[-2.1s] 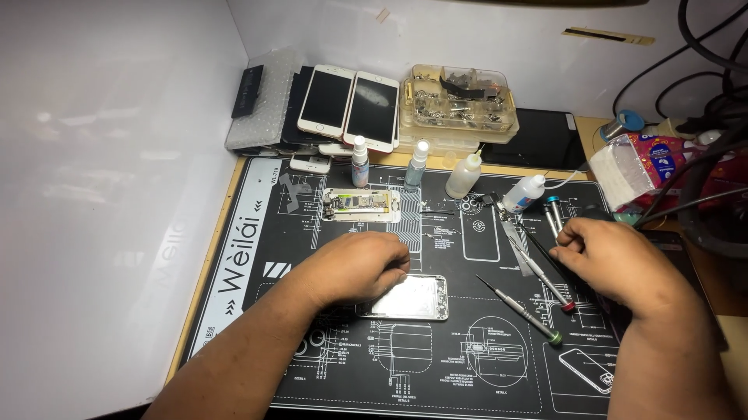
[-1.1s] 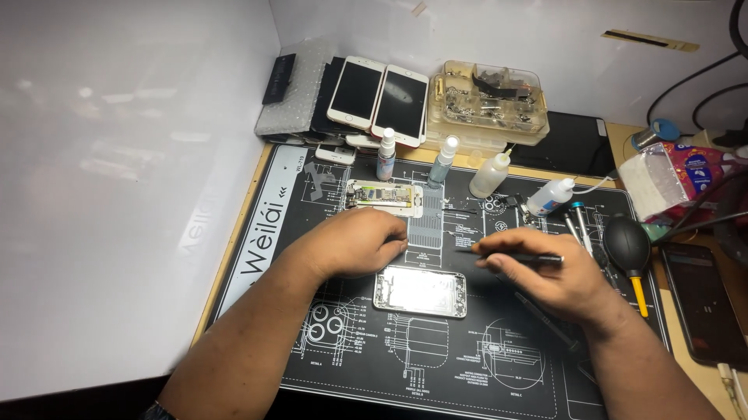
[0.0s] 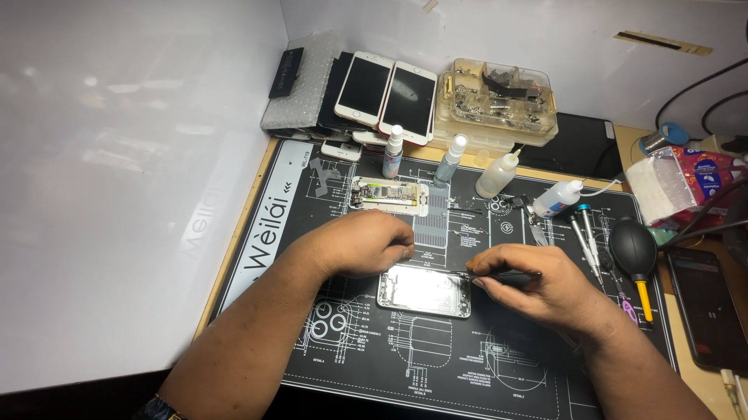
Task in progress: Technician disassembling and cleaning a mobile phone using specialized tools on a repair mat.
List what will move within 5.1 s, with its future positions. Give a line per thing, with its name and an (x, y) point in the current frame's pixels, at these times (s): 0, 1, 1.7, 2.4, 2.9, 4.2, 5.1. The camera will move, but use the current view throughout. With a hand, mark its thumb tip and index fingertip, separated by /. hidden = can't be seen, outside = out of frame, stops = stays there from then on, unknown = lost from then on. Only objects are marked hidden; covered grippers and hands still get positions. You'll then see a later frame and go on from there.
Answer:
black tweezers: (503, 274) (505, 275) (536, 238) (526, 243) (541, 236) (574, 248) (531, 267)
left hand: (404, 249)/(408, 253) (405, 252)/(406, 253) (406, 254)/(405, 257) (408, 252)/(405, 253) (423, 248)/(423, 244) (407, 232)/(399, 234) (419, 252)/(393, 253)
right hand: (482, 278)/(474, 272) (481, 278)/(475, 274) (520, 240)/(518, 235) (512, 248)/(510, 238) (524, 237)/(530, 242) (551, 256)/(548, 259) (542, 282)/(544, 270)

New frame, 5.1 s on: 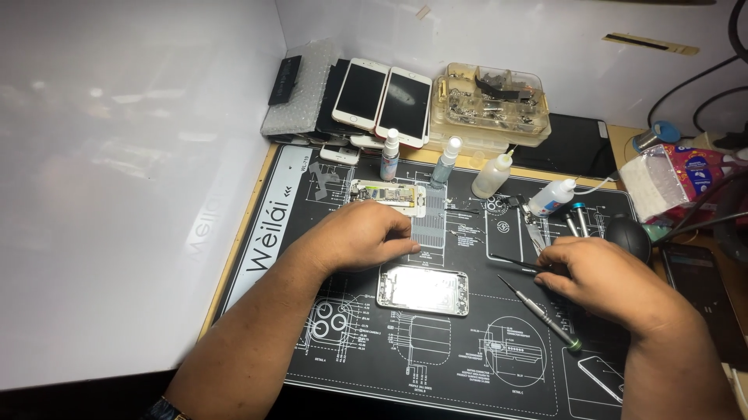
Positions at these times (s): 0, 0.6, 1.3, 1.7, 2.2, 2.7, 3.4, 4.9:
silver phone housing: (423, 289) (423, 289) (423, 289) (423, 289) (422, 291) (456, 245) (465, 236) (430, 218)
black rubber air blower with orange nozzle: (629, 240) (629, 240) (629, 240) (629, 240) (629, 240) (629, 240) (629, 240) (605, 225)
left hand: (417, 251)/(391, 253) (408, 245)/(418, 250) (409, 249)/(415, 248) (413, 254)/(416, 249) (416, 267)/(410, 269) (435, 220)/(438, 220) (433, 197)/(422, 210) (429, 209)/(452, 202)
right hand: (540, 280)/(542, 268) (519, 376)/(496, 356) unknown

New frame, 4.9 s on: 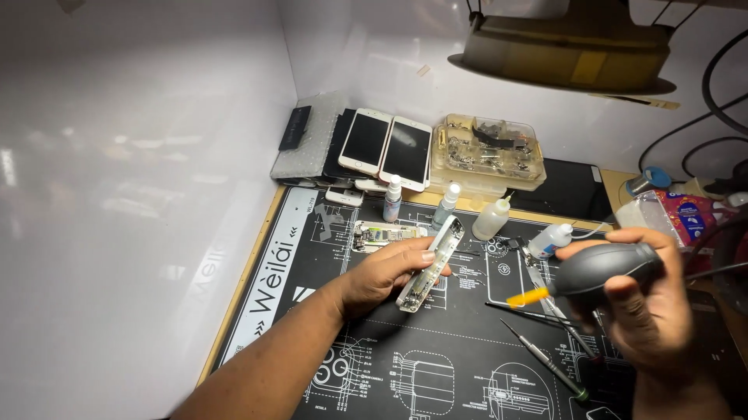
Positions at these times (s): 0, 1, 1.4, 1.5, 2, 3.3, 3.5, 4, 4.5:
silver phone housing: (430, 264) (437, 275) (437, 275) (437, 275) (438, 277) (430, 278) (434, 283) (438, 290) (440, 292)
black rubber air blower with orange nozzle: (598, 274) (530, 328) (523, 332) (522, 330) (511, 333) (520, 353) (502, 351) (490, 364) (482, 365)
left hand: (429, 255)/(451, 246) (443, 268)/(465, 259) (444, 270)/(464, 260) (443, 271)/(464, 260) (443, 272)/(465, 261) (421, 258)/(456, 279) (426, 260)/(460, 289) (434, 264)/(463, 305) (439, 284)/(458, 301)
right hand: (615, 284)/(615, 241) (512, 348)/(526, 296) (522, 341)/(518, 308) (516, 345)/(517, 303) (502, 339)/(494, 308) (520, 349)/(499, 328) (478, 356)/(490, 316) (481, 362)/(470, 334) (477, 369)/(461, 336)

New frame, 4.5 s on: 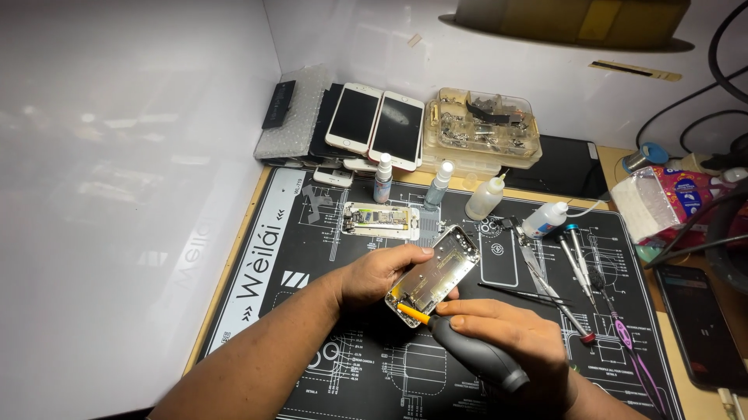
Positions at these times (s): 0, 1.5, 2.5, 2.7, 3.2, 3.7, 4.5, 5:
silver phone housing: (432, 276) (440, 293) (445, 326) (444, 329) (439, 330) (439, 331) (430, 290) (440, 303)
black rubber air blower with orange nozzle: (475, 350) (592, 297) (582, 324) (573, 318) (537, 328) (531, 332) (605, 265) (586, 260)
left hand: (431, 268)/(451, 284) (443, 249)/(471, 294) (465, 283)/(474, 332) (466, 285)/(473, 338) (462, 280)/(463, 340) (466, 282)/(460, 343) (440, 262)/(455, 294) (457, 295)/(460, 297)
right hand: (469, 356)/(454, 322) (627, 316)/(622, 266) (615, 346)/(605, 307) (600, 339)/(593, 301) (552, 352)/(540, 313) (546, 352)/(542, 330) (581, 235)/(606, 246) (592, 225)/(602, 240)

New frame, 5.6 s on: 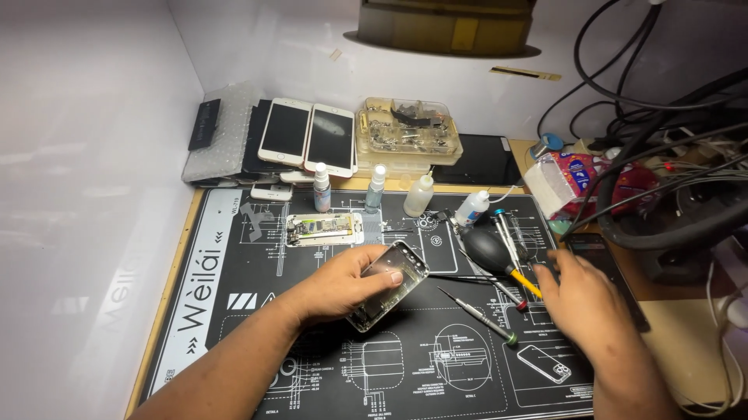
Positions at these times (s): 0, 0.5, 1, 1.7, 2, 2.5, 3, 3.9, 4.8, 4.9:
silver phone housing: (387, 287) (394, 267) (382, 249) (386, 249) (376, 242) (390, 251) (390, 248) (395, 250) (382, 247) (386, 261)
purple-handled toothbrush: hidden (582, 282) (490, 235) (461, 222) (477, 217) (475, 221) (483, 218) (501, 219) (508, 211) (495, 212)
left hand: (399, 278)/(402, 280) (398, 265)/(402, 264) (369, 253)/(389, 241) (369, 258)/(385, 249) (378, 245)/(377, 249) (385, 253)/(383, 259) (386, 253)/(388, 254) (388, 258)/(382, 262) (379, 252)/(370, 259) (385, 260)/(372, 266)
right hand: (540, 269)/(551, 259) (561, 290)/(573, 296) (439, 240)/(428, 231) (429, 246)/(426, 238) (448, 239)/(446, 242) (444, 239)/(446, 247) (454, 236)/(458, 245) (461, 235)/(462, 240) (464, 231)/(466, 239) (454, 236)/(452, 238)

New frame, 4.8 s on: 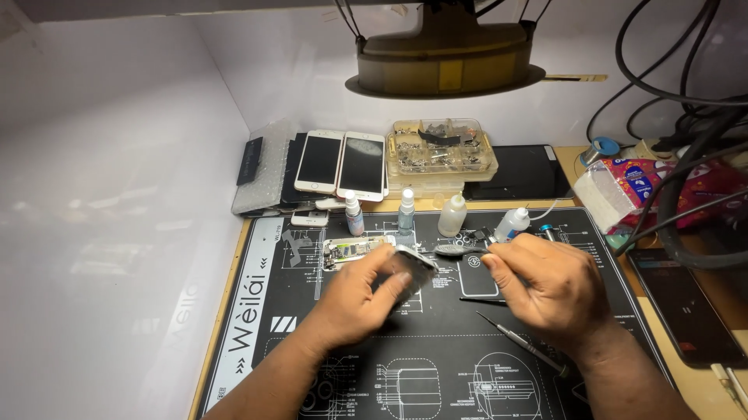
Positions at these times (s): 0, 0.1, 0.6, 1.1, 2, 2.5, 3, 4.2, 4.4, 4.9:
silver phone housing: (408, 273) (414, 288) (381, 325) (381, 335) (384, 331) stops
purple-handled toothbrush: (503, 252) (490, 252) (488, 284) (467, 296) (473, 315) (478, 322) (479, 324) (467, 324) (467, 322) (478, 332)
left hand: (406, 278)/(397, 285) (412, 286)/(399, 293) (390, 327)/(393, 296) (380, 333)/(378, 323) (382, 334)/(388, 310) (383, 333)/(391, 308) (384, 335)/(391, 311) (388, 328)/(405, 301) stops
right hand: (491, 257)/(494, 265) (480, 263)/(479, 264) (475, 290)/(467, 278) (446, 309)/(441, 294) (450, 324)/(467, 324) (452, 330)/(472, 333) (457, 335)/(480, 338) (448, 336)/(464, 337) (448, 334)/(466, 336) (453, 341)/(469, 343)

